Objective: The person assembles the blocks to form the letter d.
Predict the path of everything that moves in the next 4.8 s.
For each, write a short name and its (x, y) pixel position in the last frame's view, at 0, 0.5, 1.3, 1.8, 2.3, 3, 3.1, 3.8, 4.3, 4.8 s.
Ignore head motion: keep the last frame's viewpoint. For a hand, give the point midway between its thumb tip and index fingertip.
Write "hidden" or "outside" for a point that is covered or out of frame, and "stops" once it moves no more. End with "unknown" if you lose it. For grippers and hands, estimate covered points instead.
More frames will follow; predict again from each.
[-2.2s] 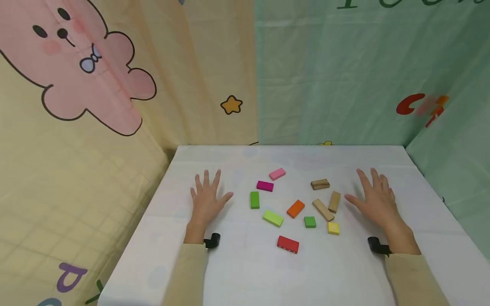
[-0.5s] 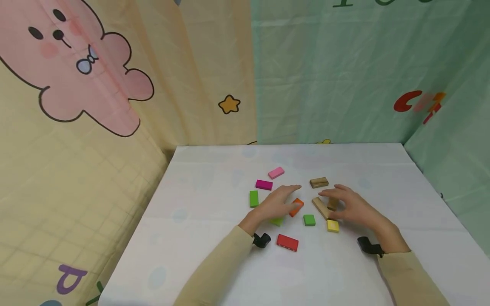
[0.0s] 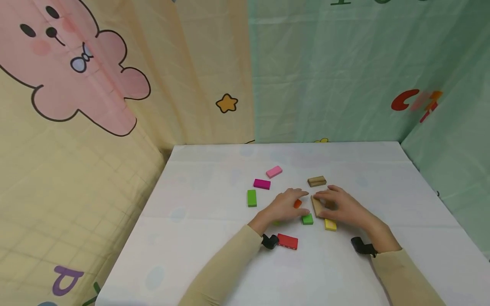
tan wooden block: (331, 199) (331, 199) (331, 199) (331, 199) (331, 199) (332, 198) (332, 198) (331, 200) (329, 199) (318, 195)
right hand: (316, 207) (312, 211) (309, 210) (319, 201) (328, 196) (330, 200) (330, 201) (330, 202) (327, 200) (317, 195)

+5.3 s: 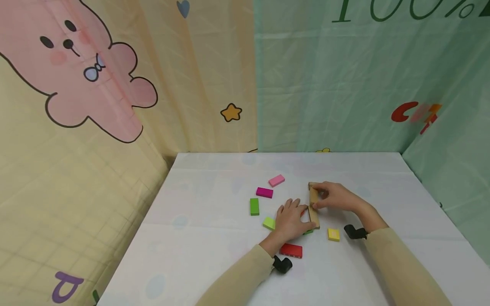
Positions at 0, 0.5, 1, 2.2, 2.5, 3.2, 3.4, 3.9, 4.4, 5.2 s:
right hand: (312, 198) (310, 196) (309, 198) (308, 197) (308, 196) (313, 183) (314, 179) (315, 177) (313, 180) (313, 183)

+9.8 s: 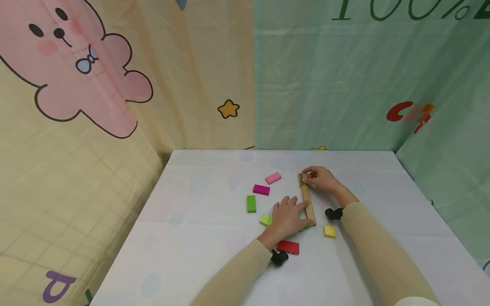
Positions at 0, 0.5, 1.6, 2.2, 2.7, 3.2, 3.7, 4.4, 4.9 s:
light pink block: (273, 178) (273, 178) (273, 178) (275, 178) (277, 179) (279, 177) (282, 174) (288, 165) (293, 161)
right hand: (302, 176) (300, 170) (277, 171) (277, 176) (279, 176) (280, 175) (282, 170) (289, 161) (296, 155)

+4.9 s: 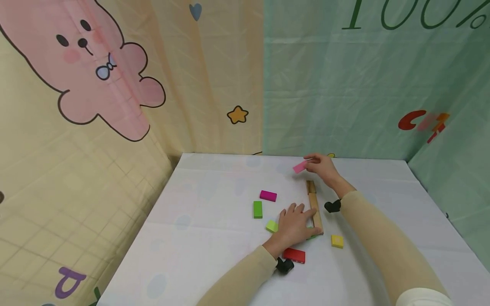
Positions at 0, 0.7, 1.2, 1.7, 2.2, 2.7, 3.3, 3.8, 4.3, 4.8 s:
light pink block: (301, 167) (310, 169) (310, 172) stops
left hand: (319, 222) (319, 222) (319, 222) (319, 222) (319, 222) (319, 222) (319, 222) (319, 222) (315, 208) (299, 194)
right hand: (304, 161) (312, 162) (310, 165) (306, 167) (307, 167) (306, 170) (306, 174) (307, 174) (311, 172) (313, 181)

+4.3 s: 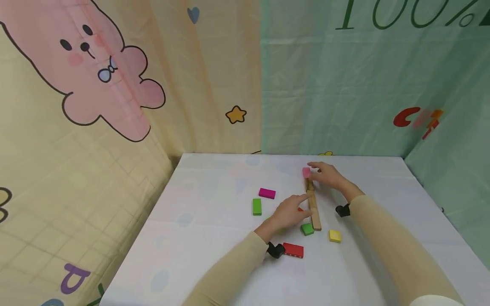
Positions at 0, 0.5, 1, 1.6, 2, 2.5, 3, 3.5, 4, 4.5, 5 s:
magenta block: (267, 193) (267, 193) (267, 193) (267, 194) (267, 193) (268, 193) (270, 193) (275, 191) (283, 190) (289, 189) (292, 189)
left hand: (312, 205) (296, 191) (276, 186) (268, 193) (267, 194) (267, 195) (269, 195) (274, 193) (282, 192) (288, 192) (290, 192)
right hand: (308, 170) (311, 178) (311, 195) (311, 211) (311, 212) unknown

